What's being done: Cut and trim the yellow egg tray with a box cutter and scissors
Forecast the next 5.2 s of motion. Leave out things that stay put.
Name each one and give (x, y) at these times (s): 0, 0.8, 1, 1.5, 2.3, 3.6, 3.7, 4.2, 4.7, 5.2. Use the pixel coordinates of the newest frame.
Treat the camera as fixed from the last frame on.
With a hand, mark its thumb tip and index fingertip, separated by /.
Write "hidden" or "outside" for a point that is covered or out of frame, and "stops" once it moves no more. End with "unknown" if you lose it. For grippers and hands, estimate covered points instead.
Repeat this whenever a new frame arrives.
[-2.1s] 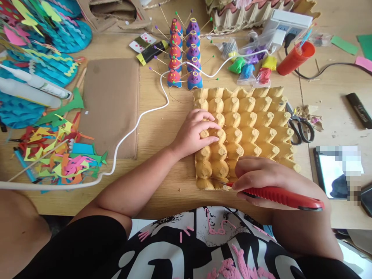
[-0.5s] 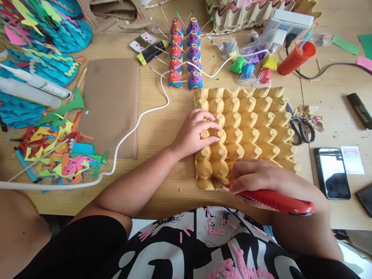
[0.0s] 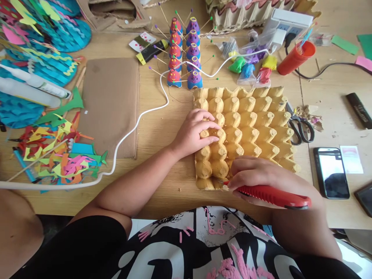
red box cutter: (269, 195) (286, 175) (291, 170) (253, 170) (248, 170) (248, 164) (248, 164) (246, 165) (252, 172) (249, 170)

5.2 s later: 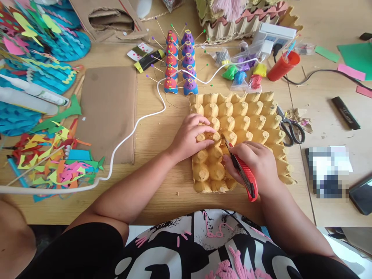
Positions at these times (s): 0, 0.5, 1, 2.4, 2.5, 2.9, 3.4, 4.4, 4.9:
red box cutter: (243, 171) (243, 171) (241, 166) (252, 168) (260, 172) (249, 173) (244, 173) (264, 192) (251, 194)
right hand: (227, 155)/(232, 158) (227, 153)/(231, 158) (227, 152)/(232, 156) (231, 152)/(235, 152) (237, 152)/(240, 154) (230, 154)/(234, 158) (229, 155)/(235, 162) (238, 166)/(244, 173) (230, 168)/(241, 179)

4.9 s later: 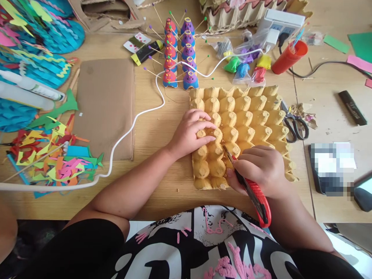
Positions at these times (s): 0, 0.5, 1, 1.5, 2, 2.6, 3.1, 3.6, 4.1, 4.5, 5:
red box cutter: (252, 191) (247, 185) (281, 179) hidden (343, 123) (308, 122) (318, 116) (344, 104) stops
left hand: (214, 137)/(215, 129) (215, 137)/(215, 128) (215, 138)/(215, 129) (214, 137)/(215, 129) (215, 136)/(216, 128) (214, 136)/(216, 129) (215, 136)/(216, 129) (199, 117)/(195, 108) (201, 117)/(192, 103) (204, 117)/(194, 94) (197, 113)/(196, 98)
right hand: (232, 165)/(243, 176) (230, 162)/(242, 173) (252, 156)/(260, 158) (256, 140)/(269, 133) (297, 121)/(300, 108) (307, 119)/(290, 110) (273, 122)/(274, 105) (255, 125)/(250, 111) (264, 121)/(256, 114) (267, 122)/(259, 115) (293, 111)/(294, 88)

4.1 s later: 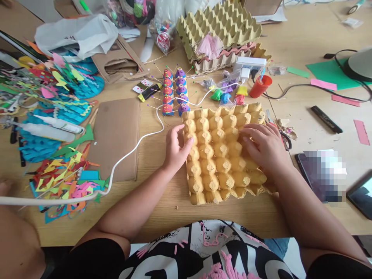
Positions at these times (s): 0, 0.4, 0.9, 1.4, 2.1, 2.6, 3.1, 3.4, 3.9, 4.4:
left hand: (192, 138)/(185, 127) (194, 138)/(186, 120) (187, 136)/(187, 124) (184, 140)/(193, 140) (184, 142)/(195, 138) (182, 142)/(195, 137) (181, 142)/(195, 136) (181, 142)/(194, 134) (178, 145)/(190, 133) (177, 145)/(192, 137)
right hand: (245, 137)/(238, 132) (247, 139)/(240, 133) (263, 129)/(263, 111) (268, 129)/(257, 120) (264, 132)/(250, 129) (265, 130)/(244, 123) (264, 130)/(243, 127) (262, 130)/(248, 127) (263, 131)/(254, 124) (263, 130)/(248, 125)

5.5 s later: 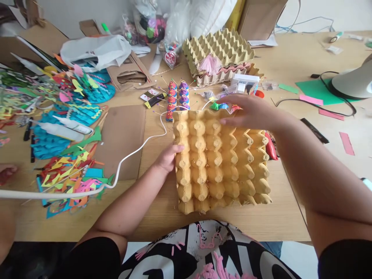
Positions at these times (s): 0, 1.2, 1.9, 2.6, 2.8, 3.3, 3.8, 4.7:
red box cutter: (270, 146) (270, 146) (270, 146) (270, 146) (270, 146) (270, 146) (269, 142) (269, 133)
black scissors: (275, 145) (275, 145) (275, 145) (275, 145) (275, 145) (275, 145) (271, 144) (264, 141)
left hand: (184, 147)/(192, 138) (190, 123)/(195, 119) (189, 125)/(195, 117) (187, 124)/(195, 120) (188, 124)/(196, 119) (184, 118)/(190, 115) (188, 121)/(193, 123) (194, 130)/(190, 129)

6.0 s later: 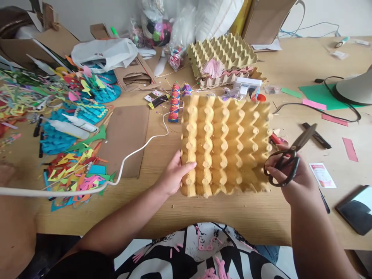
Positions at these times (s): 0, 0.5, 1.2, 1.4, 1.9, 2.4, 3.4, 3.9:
yellow egg tray: (226, 146) (224, 110) (211, 97) (214, 96) stops
black scissors: (289, 156) (235, 168) (233, 176) (233, 176) (231, 174) (229, 173) (226, 171) (225, 171)
left hand: (197, 161)/(193, 149) (201, 137)/(198, 129) (193, 132)/(190, 122) (194, 134)/(191, 121) stops
right hand: (265, 165)/(274, 147) (226, 179)/(225, 161) (221, 172)/(225, 177) (222, 171)/(226, 177) (220, 170)/(225, 176) (217, 169)/(225, 175) (216, 167)/(224, 174) (216, 167)/(222, 174)

